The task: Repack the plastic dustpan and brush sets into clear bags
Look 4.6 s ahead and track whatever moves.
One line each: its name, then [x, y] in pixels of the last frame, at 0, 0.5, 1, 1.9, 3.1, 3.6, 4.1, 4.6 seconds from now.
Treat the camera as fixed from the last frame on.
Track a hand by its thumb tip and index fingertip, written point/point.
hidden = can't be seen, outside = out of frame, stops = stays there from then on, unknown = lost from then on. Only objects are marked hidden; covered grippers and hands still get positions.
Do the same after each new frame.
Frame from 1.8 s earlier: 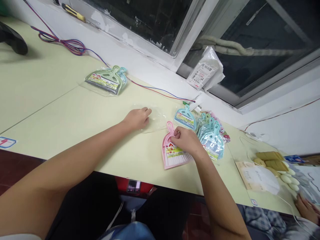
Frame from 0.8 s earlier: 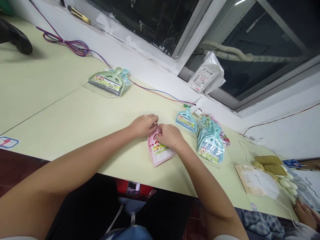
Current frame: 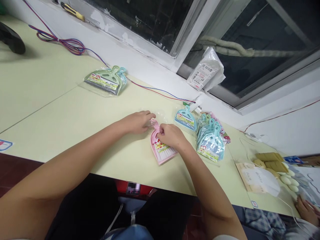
pink dustpan and brush set: [162, 145] [167, 150] [167, 164] [170, 161] [172, 156] [173, 154] [174, 147] [175, 146]
clear plastic bag: [155, 119] [154, 120] [156, 121] [150, 124] stops
left hand: [148, 127]/[155, 120] [147, 127]/[152, 125] [149, 138]/[154, 124] [154, 145]/[154, 133] [156, 137]/[157, 137] stops
right hand: [159, 134]/[161, 135] [164, 139]/[166, 140] [165, 150]/[167, 151] [167, 149]/[167, 150] [168, 147]/[167, 147] [170, 148]/[168, 147] [168, 145]/[166, 145] [171, 144]/[169, 145]

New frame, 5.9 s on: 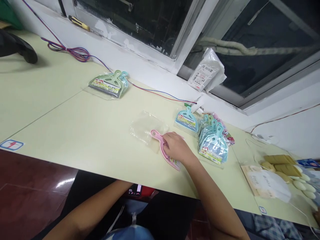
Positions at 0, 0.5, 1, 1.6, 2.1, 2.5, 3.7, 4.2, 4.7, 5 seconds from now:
right hand: [167, 143]/[164, 144] [166, 143]/[163, 144] [165, 143]/[162, 144] [165, 143]/[161, 143] [164, 143]/[162, 144] [164, 143]/[161, 144] [160, 142]/[158, 144] [161, 142]/[159, 144] [165, 141]/[163, 144] [165, 141]/[163, 144]

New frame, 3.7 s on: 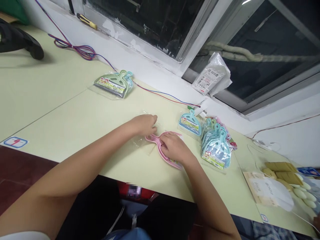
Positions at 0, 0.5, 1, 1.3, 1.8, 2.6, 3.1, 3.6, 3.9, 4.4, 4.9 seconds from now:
pink dustpan and brush set: [168, 148] [169, 148] [171, 148] [172, 148] [170, 147] [166, 147] [164, 144] [168, 142] [168, 141] stops
clear plastic bag: [149, 131] [150, 129] [152, 128] [153, 128] [154, 130] [157, 132] [156, 133] [155, 132] [156, 132] [153, 130] [154, 130]
left hand: [155, 129]/[154, 125] [146, 143]/[141, 140] [147, 140]/[143, 138] [153, 137]/[146, 136] [155, 136]/[151, 136] [156, 137]/[154, 138] [155, 126]/[154, 127] [153, 117]/[152, 122] [156, 119]/[152, 125] [148, 118]/[150, 117] [147, 123]/[148, 118]
right hand: [164, 144]/[162, 146] [165, 144]/[163, 146] [169, 144]/[167, 146] [169, 143]/[167, 146] [166, 142]/[164, 144] [161, 139]/[160, 141] [160, 137]/[157, 131] [166, 137]/[164, 125] [165, 137]/[165, 123] [164, 137]/[162, 128] [164, 137]/[161, 127]

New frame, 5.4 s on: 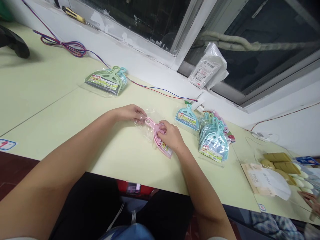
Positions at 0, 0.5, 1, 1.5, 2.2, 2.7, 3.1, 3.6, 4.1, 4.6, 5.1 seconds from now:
pink dustpan and brush set: [162, 136] [160, 135] [160, 134] [158, 134] [158, 133] [159, 129] [159, 126] [158, 124] [157, 123] [158, 124] [159, 128]
clear plastic bag: [150, 127] [152, 127] [153, 127] [152, 128] [153, 129] [156, 127] [157, 124] [157, 124] [156, 123] [157, 124] [157, 127]
left hand: [145, 120]/[148, 119] [145, 119]/[144, 121] [141, 118]/[143, 119] [141, 116]/[143, 117] [141, 114]/[143, 115] [141, 112]/[142, 112] [141, 111]/[141, 111] [139, 109]/[139, 109] [139, 108]/[139, 108] [140, 108]/[139, 108] [142, 111]/[142, 111]
right hand: [160, 133]/[158, 123] [163, 129]/[157, 125] [169, 118]/[167, 115] [167, 122]/[165, 124] [169, 120]/[168, 124] [179, 120]/[171, 121] [174, 126]/[170, 123] [172, 127]/[170, 125] [165, 139]/[171, 123] [169, 131]/[172, 126] [174, 126]/[173, 126]

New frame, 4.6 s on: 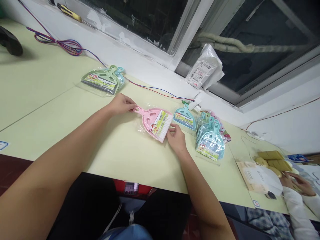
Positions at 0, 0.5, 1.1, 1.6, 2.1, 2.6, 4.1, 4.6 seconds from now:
pink dustpan and brush set: [155, 123] [156, 127] [156, 128] [153, 124] [151, 127] [148, 130] [184, 119] [184, 118]
clear plastic bag: [154, 123] [155, 127] [155, 128] [153, 125] [153, 128] [148, 131] [184, 120] [184, 119]
right hand: [167, 131]/[169, 126] [171, 126]/[171, 126] [175, 123]/[174, 127] [167, 130]/[168, 133] [177, 126]/[179, 128] [138, 116]/[141, 115] [183, 105]/[191, 106] [189, 101]/[192, 102]

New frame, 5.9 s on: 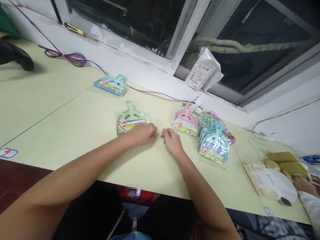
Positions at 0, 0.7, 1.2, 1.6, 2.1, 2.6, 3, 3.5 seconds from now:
green dustpan and brush set in clear wrapper: [131, 123] [142, 131] [142, 133] [143, 133] [144, 134] [143, 136] [145, 138] [148, 144]
left hand: [155, 135]/[153, 135] [141, 113]/[140, 106] [139, 112]/[139, 108] [138, 110]/[140, 109] [138, 110]/[139, 110] [137, 111]/[139, 113] [140, 114]/[142, 115] [148, 118]/[146, 120]
right hand: [164, 129]/[163, 136] [154, 141]/[151, 142] [157, 141]/[157, 144] [158, 140]/[158, 139] [165, 138]/[162, 134] [162, 135]/[161, 135] [163, 134]/[162, 137] [164, 133]/[163, 136]

